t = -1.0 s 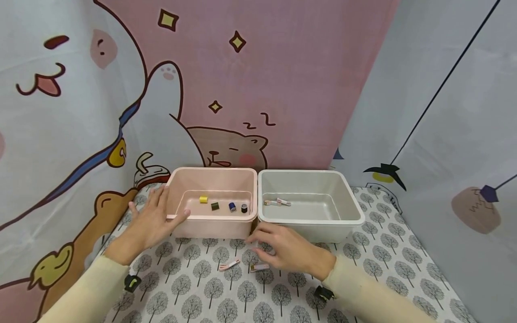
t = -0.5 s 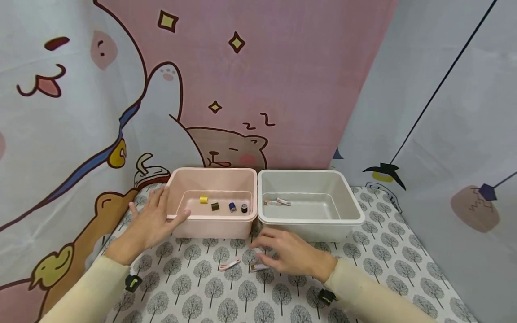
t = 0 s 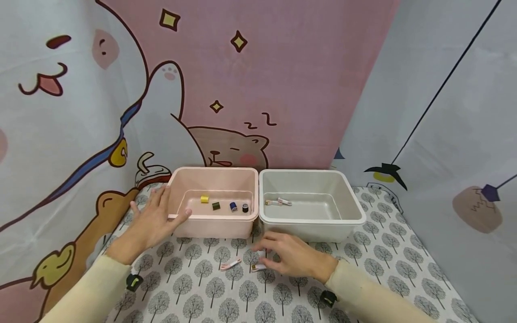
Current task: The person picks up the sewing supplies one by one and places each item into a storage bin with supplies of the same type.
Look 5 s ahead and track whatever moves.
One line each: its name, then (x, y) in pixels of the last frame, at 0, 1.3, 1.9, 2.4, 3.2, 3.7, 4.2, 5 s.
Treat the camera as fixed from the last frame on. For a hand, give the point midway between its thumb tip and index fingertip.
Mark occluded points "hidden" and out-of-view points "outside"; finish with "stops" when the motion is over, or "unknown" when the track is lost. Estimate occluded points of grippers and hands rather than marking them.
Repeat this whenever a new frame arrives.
right hand: (261, 257) (262, 269) stops

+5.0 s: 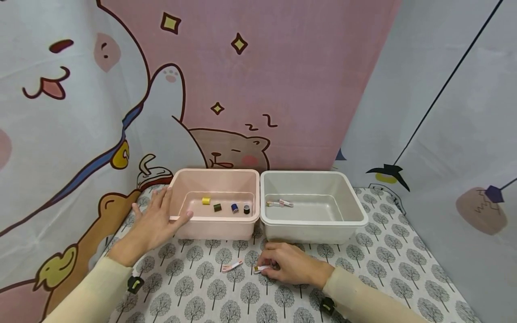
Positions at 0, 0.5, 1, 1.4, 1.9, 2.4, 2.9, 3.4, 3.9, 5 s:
small pale pink clipper with gold tip: (263, 268) (262, 268) (262, 265) (260, 264) (259, 258) (263, 251) (267, 240) (274, 228) (286, 215) (300, 190)
right hand: (265, 272) (266, 271) (265, 268) (264, 267) (266, 262) (268, 255) (273, 244) (280, 232) (291, 219) (305, 192)

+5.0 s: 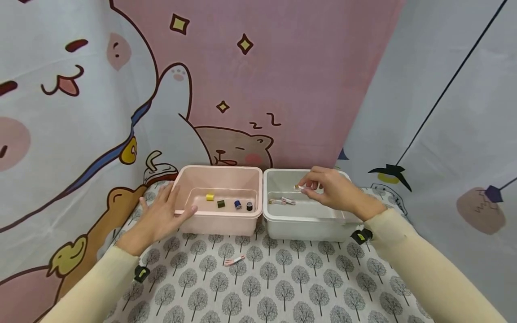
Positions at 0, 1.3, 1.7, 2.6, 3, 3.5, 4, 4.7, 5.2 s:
small pale pink clipper with gold tip: (302, 188) (302, 175) (303, 175) (308, 176) (303, 202) stops
right hand: (307, 190) (308, 177) (309, 176) (314, 176) (315, 176) (314, 176) (311, 179) (309, 187) (297, 198)

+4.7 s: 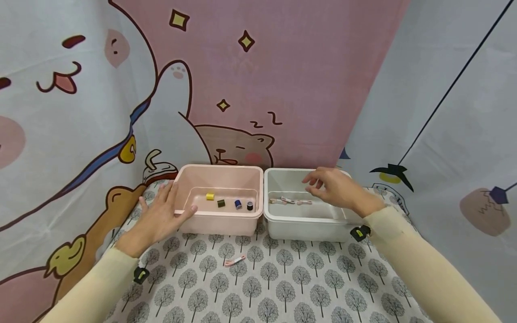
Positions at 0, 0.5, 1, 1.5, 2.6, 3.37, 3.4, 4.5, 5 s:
right hand: (311, 187) (298, 198) (287, 211) (278, 223) (255, 251) (245, 260) (245, 260) (241, 268) (241, 267)

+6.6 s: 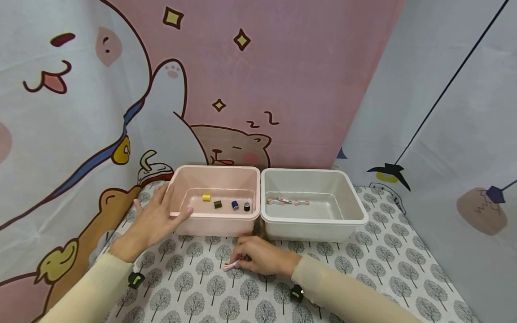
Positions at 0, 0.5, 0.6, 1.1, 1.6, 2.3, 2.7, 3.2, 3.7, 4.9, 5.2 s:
small pink and white clipper: (232, 266) (233, 266) (234, 266) (235, 263) (237, 262) (243, 255) (248, 247) (258, 231) (276, 211) (306, 181) (312, 179)
right hand: (238, 267) (240, 268) (240, 268) (243, 266) (245, 264) (251, 259) (257, 250) (266, 234) (283, 213) (313, 184) (320, 181)

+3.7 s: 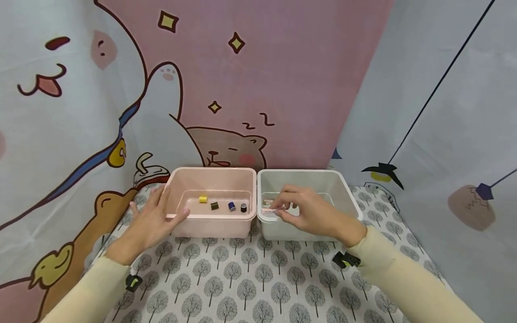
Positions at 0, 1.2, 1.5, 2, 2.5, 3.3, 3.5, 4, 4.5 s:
small pink and white clipper: (271, 211) (301, 181) (307, 179) (314, 175) (317, 174) (320, 177) (315, 204) stops
right hand: (278, 213) (309, 184) (315, 181) (322, 177) (326, 177) (329, 175) (329, 175) (327, 175) (325, 178)

